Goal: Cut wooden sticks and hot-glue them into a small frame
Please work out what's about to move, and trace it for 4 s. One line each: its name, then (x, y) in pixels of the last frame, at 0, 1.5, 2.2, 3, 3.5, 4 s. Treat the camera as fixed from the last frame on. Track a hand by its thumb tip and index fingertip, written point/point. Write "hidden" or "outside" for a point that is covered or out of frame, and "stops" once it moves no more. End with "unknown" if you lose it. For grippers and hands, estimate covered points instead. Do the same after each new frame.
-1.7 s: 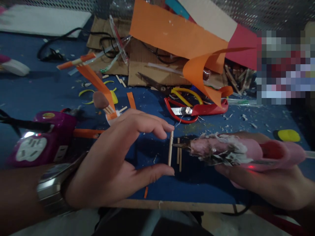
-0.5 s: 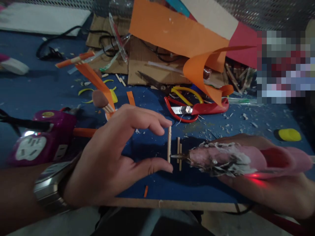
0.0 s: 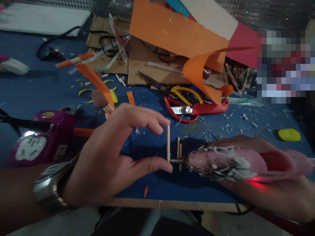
pink hot glue gun: (246, 165) (250, 156) (251, 141) (227, 132) (225, 133) (226, 135)
short wooden stick: (168, 143) (171, 152) (167, 142) (177, 148) stops
short wooden stick: (178, 149) (178, 149) (178, 149) (178, 149) (188, 151) (188, 151)
left hand: (175, 169)/(157, 134) (179, 185)/(161, 145) (174, 162)/(159, 130) (171, 149)/(168, 142) (167, 149)/(164, 153) (174, 153)/(163, 156)
right hand: (207, 181)/(185, 164) (211, 172)/(194, 153) (213, 158)/(204, 136) (200, 151)/(202, 161) (200, 152)/(202, 158) (198, 154)/(206, 161)

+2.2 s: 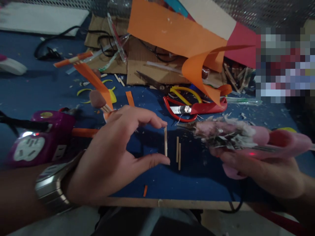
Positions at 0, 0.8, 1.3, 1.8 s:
pink hot glue gun: (249, 140) (225, 130) (223, 132) (225, 134)
short wooden stick: (166, 142) (176, 147) stops
left hand: (173, 161)/(158, 129) (171, 149)/(167, 141) (167, 148)/(163, 152) (173, 152)/(163, 155)
right hand: (212, 157)/(203, 135) (199, 150)/(202, 160) (199, 151)/(201, 156) (197, 153)/(205, 160)

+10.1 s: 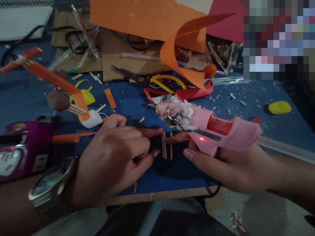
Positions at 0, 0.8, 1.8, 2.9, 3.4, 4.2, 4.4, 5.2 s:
pink hot glue gun: hidden (224, 113) (226, 121) (221, 119) (221, 118) (226, 123) stops
short wooden stick: (162, 145) (164, 145) (147, 133) (148, 135) (148, 136) (142, 130) (143, 132) (144, 133)
short wooden stick: (165, 145) (167, 145) (150, 134) (150, 135) (150, 136) (144, 130) (144, 132) (145, 133)
left hand: (155, 146)/(139, 163) (158, 145)/(148, 152) (141, 141)/(139, 130) (145, 144)/(145, 129) (144, 142)/(143, 128) (148, 149)/(123, 124) (149, 151)/(124, 125) (150, 152)/(125, 126)

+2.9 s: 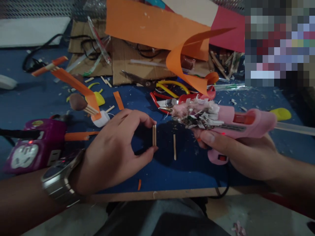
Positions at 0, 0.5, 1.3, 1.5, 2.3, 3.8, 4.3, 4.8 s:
pink hot glue gun: (222, 123) (222, 122) (227, 126) (227, 125) (227, 124) (233, 125) (232, 125) (231, 131)
short wooden stick: (153, 136) (153, 136) (150, 130) (151, 132) (152, 132) (151, 129) (153, 131) (150, 128)
short wooden stick: (156, 136) (155, 136) (152, 129) (153, 131) (153, 132) (153, 129) (155, 131) (152, 128)
left hand: (150, 144)/(151, 129) (149, 142)/(149, 128) (154, 147)/(134, 124) (155, 149)/(135, 124) (156, 150)/(136, 125) (155, 150)/(133, 127) stops
right hand: (192, 135)/(213, 153) (192, 134)/(212, 151) (203, 136)/(204, 149) (203, 136)/(207, 154) (202, 135)/(205, 151) (208, 137)/(205, 144) (207, 139)/(203, 141) (207, 149)/(206, 145)

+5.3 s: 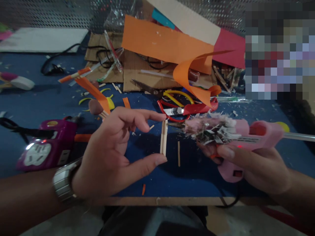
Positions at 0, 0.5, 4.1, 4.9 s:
pink hot glue gun: (235, 136) (237, 137) (238, 143) (239, 147)
right hand: (212, 148)/(204, 141) (213, 151)/(207, 144) (206, 157)/(193, 136) (204, 163)/(186, 137)

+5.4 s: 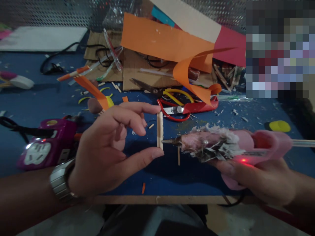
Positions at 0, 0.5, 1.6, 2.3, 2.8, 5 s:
pink hot glue gun: (238, 147) (239, 148) hidden (213, 128) (214, 130) (213, 131)
short wooden stick: (158, 130) (156, 128) (160, 130) (171, 150) (173, 151) (175, 153)
short wooden stick: (161, 130) (159, 128) (162, 130) (173, 150) (175, 151) (176, 153)
left hand: (159, 150)/(140, 137) (156, 146)/(138, 135) (163, 147)/(143, 133) (164, 156)/(162, 151) (164, 156)/(160, 159) (172, 158)/(173, 158)

